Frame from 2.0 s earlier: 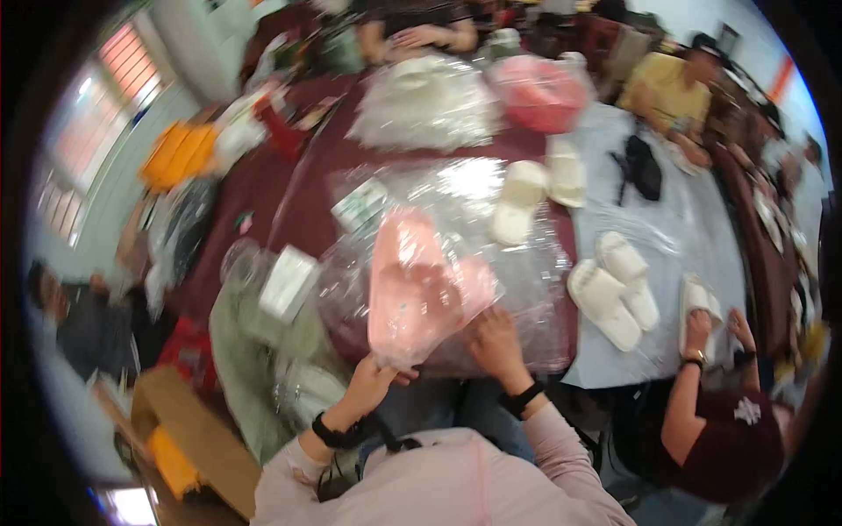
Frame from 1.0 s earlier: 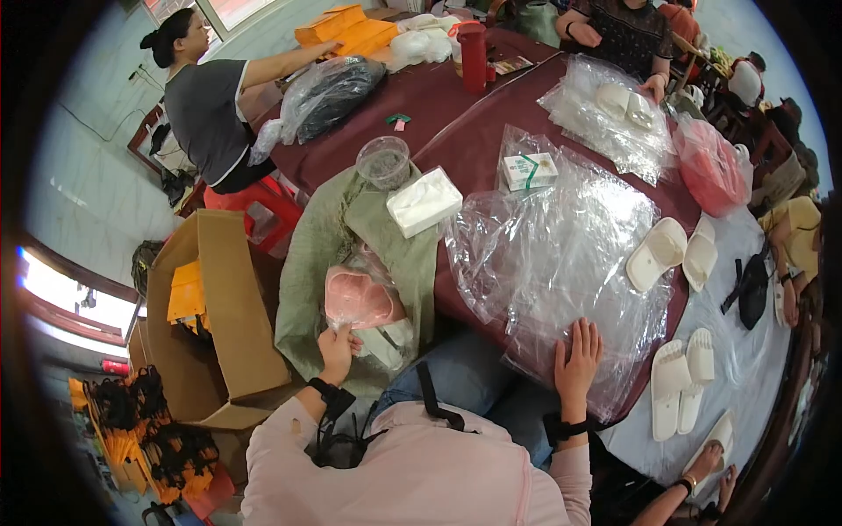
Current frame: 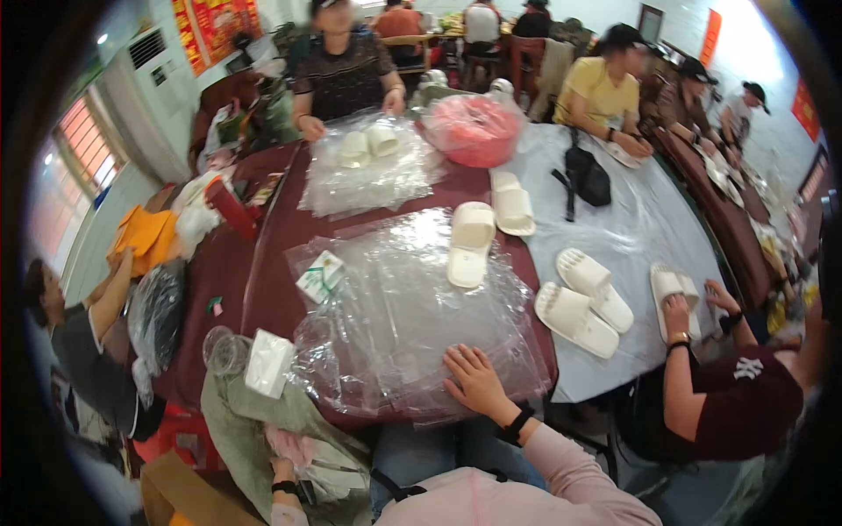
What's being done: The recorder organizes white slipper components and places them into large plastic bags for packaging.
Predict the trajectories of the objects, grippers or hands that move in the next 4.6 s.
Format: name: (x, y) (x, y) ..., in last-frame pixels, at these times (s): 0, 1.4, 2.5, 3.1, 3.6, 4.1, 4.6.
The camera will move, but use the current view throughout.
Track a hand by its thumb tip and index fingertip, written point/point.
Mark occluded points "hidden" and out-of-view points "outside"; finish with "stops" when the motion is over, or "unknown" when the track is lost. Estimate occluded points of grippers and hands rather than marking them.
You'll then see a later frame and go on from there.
left hand: (286, 457)/(282, 455) (434, 390)/(426, 362) (428, 388)/(415, 360) (418, 389)/(406, 365) (423, 389)/(408, 359) (415, 396)/(399, 370) (416, 398)/(402, 374)
right hand: (448, 381)/(448, 358) (438, 374)/(441, 354) (461, 381)/(457, 353) (461, 394)/(459, 367) (459, 394)/(459, 370) stops

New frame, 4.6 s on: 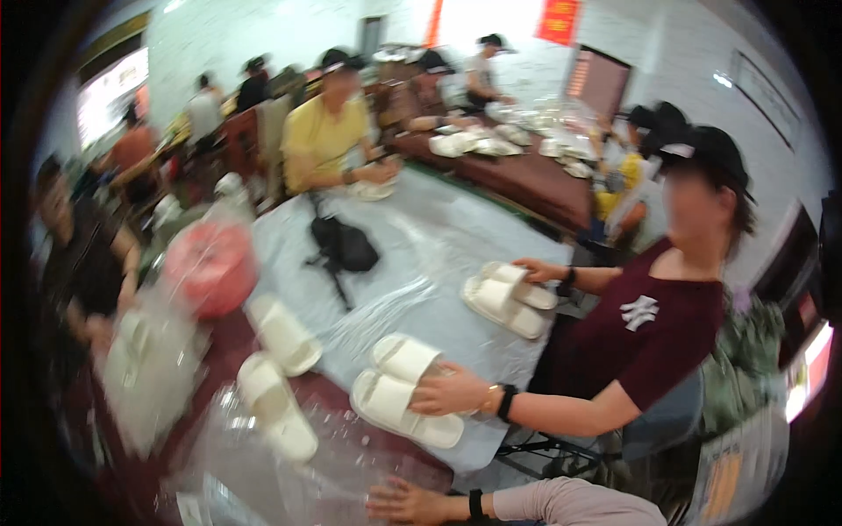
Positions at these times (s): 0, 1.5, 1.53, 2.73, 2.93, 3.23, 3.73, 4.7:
bundle of clear plastic bags: hidden hidden hidden (566, 191) (566, 191) (566, 191) (566, 191) (341, 347)
white label stack with green band: (192, 509) (190, 496) (187, 499) (191, 483) (187, 480) (186, 492) stops
left hand: outside (203, 500)/(175, 491) (200, 501)/(174, 492) (208, 483)/(183, 480) (204, 484)/(177, 471) (274, 502)/(255, 491) outside/(312, 513) (264, 370)/(294, 348)
right hand: outside/(374, 514) (293, 511)/(265, 487) (291, 512)/(263, 488) (275, 506)/(254, 478) (275, 504)/(255, 476) (268, 499)/(249, 475) (342, 467)/(324, 450) (453, 323)/(448, 290)

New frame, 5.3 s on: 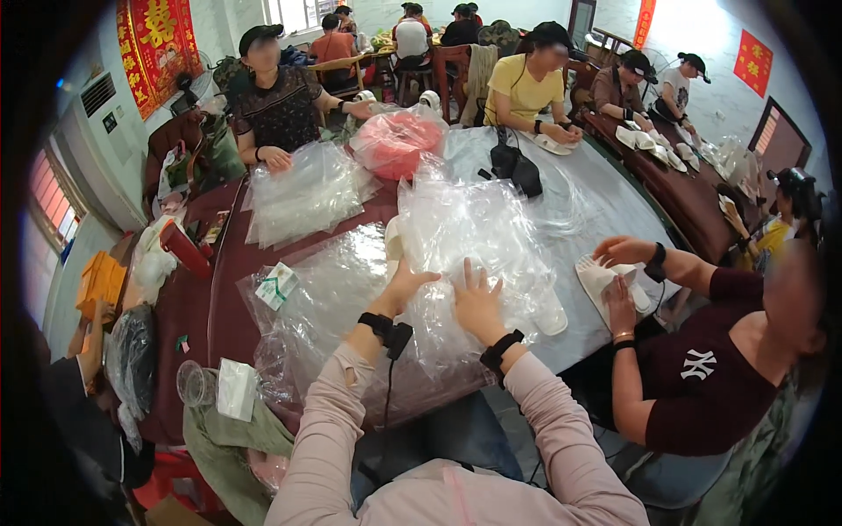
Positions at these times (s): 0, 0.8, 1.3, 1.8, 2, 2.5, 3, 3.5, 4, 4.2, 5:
bundle of clear plastic bags: (471, 256) (400, 280) (411, 287) (402, 308) (397, 316) (398, 331) (399, 356) (393, 355) (399, 354) (399, 351) (436, 238)
left hand: (439, 273)/(415, 244) (338, 362)/(319, 328) (339, 384)/(331, 356) (330, 378)/(320, 352) (329, 373)/(318, 349) (327, 370)/(322, 351) (280, 375)/(319, 366) (294, 366)/(311, 334) (332, 340)/(337, 328) (331, 335)/(335, 319) (325, 321)/(335, 317)
right hand: (455, 302)/(451, 272) (415, 287)/(438, 246) (431, 253)/(376, 198) (418, 299)/(385, 275) (410, 292)/(378, 275) (400, 309)/(396, 306) (383, 323)/(370, 316) (368, 326)/(364, 319) (388, 324)/(384, 319) (391, 323)/(386, 318) (545, 164)/(555, 136)

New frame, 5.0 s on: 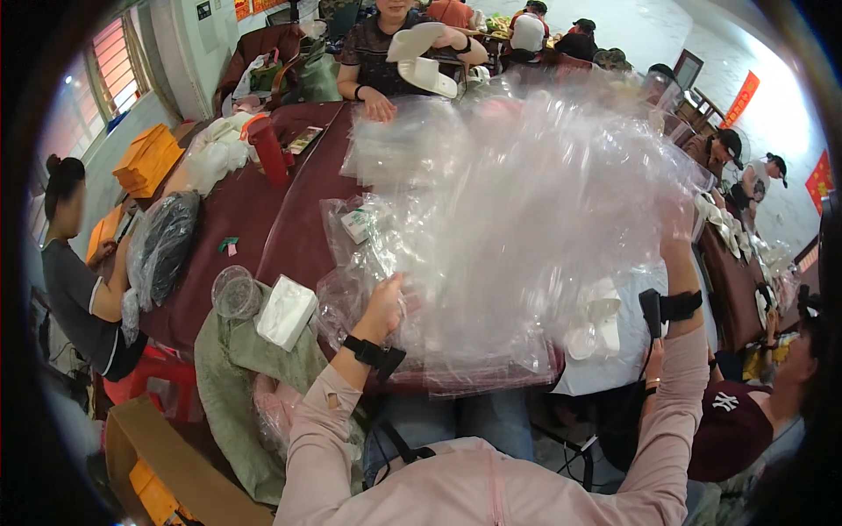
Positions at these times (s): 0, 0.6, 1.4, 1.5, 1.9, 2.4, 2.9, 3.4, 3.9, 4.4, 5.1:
bundle of clear plastic bags: (520, 230) (480, 244) (501, 229) (514, 214) (482, 214) (456, 275) (464, 264) (450, 283) (453, 298) (448, 292) (448, 292)
white label stack with green band: (360, 224) (360, 224) (360, 224) (360, 224) (360, 224) (360, 224) (360, 224) (360, 224) (360, 224) (364, 220) (455, 238)
left hand: (402, 274)/(412, 273) (407, 289)/(408, 284) (420, 298)/(420, 286) (421, 297)/(421, 286) (412, 305)/(417, 289) (396, 290)/(408, 289) (464, 312)/(415, 281) (398, 324)/(394, 300) (404, 334)/(404, 323) (359, 237)/(348, 211) (427, 244)/(431, 223)
right hand: (653, 206)/(668, 185) (566, 266)/(567, 261) (592, 283)/(589, 275) (586, 286)/(584, 273) (540, 298)/(544, 264) (517, 323)/(517, 319) (492, 328)/(504, 321) (523, 340)/(537, 336) (436, 311)/(443, 270) (421, 310)/(427, 272) (402, 304)/(412, 267)

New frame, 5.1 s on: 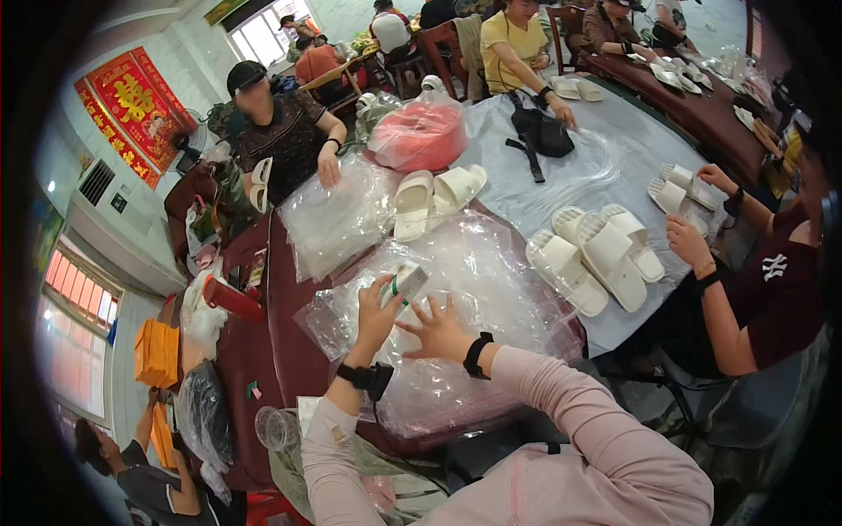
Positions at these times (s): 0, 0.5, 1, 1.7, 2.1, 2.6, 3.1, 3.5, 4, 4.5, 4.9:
white label stack with green band: (405, 284) (387, 283) (358, 288) (354, 295) (354, 295) (354, 295) (358, 290) (360, 281) (395, 266) (415, 251) (389, 274)
pair of white slippers: (601, 252) (601, 252) (601, 252) (601, 252) (566, 242) stops
left hand: (394, 297)/(387, 276) (390, 299)/(375, 276) (361, 304)/(343, 286) (465, 397)/(450, 368) (472, 385)/(462, 363) (464, 384)/(462, 362) (473, 387)/(470, 378) (475, 380)/(471, 360) (475, 381)/(479, 365) (461, 394)/(471, 376) (459, 396)/(469, 376)
right hand: (407, 358)/(398, 321) (473, 287)/(488, 241) (461, 287)/(469, 249) (541, 303)/(547, 281) (564, 254)/(569, 242) (473, 296)/(469, 270) (370, 320)/(343, 307) (382, 292)/(365, 286) (437, 258)/(435, 223) (442, 254)/(447, 222) (467, 277)/(474, 243)

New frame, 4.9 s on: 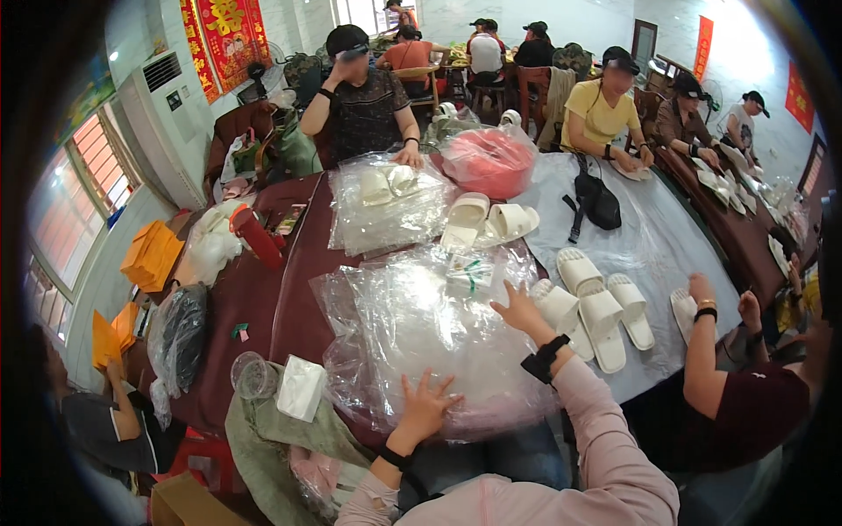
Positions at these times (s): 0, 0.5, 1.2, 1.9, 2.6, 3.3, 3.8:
white label stack with green band: (470, 272) (470, 272) (448, 274) (458, 270) (451, 265) stops
pair of white slippers: (593, 305) (593, 305) (593, 305) (593, 305) (582, 300) (575, 300) (591, 298)
left hand: (441, 413)/(458, 397) (447, 406)/(456, 389) (433, 410)/(447, 396) (429, 408)/(442, 394) stops
right hand: (488, 306)/(503, 279) (487, 323)/(490, 293) (436, 295)/(429, 287) (451, 302)/(450, 282) (568, 332)/(588, 322) (559, 315)/(568, 320) (581, 320)/(589, 321)

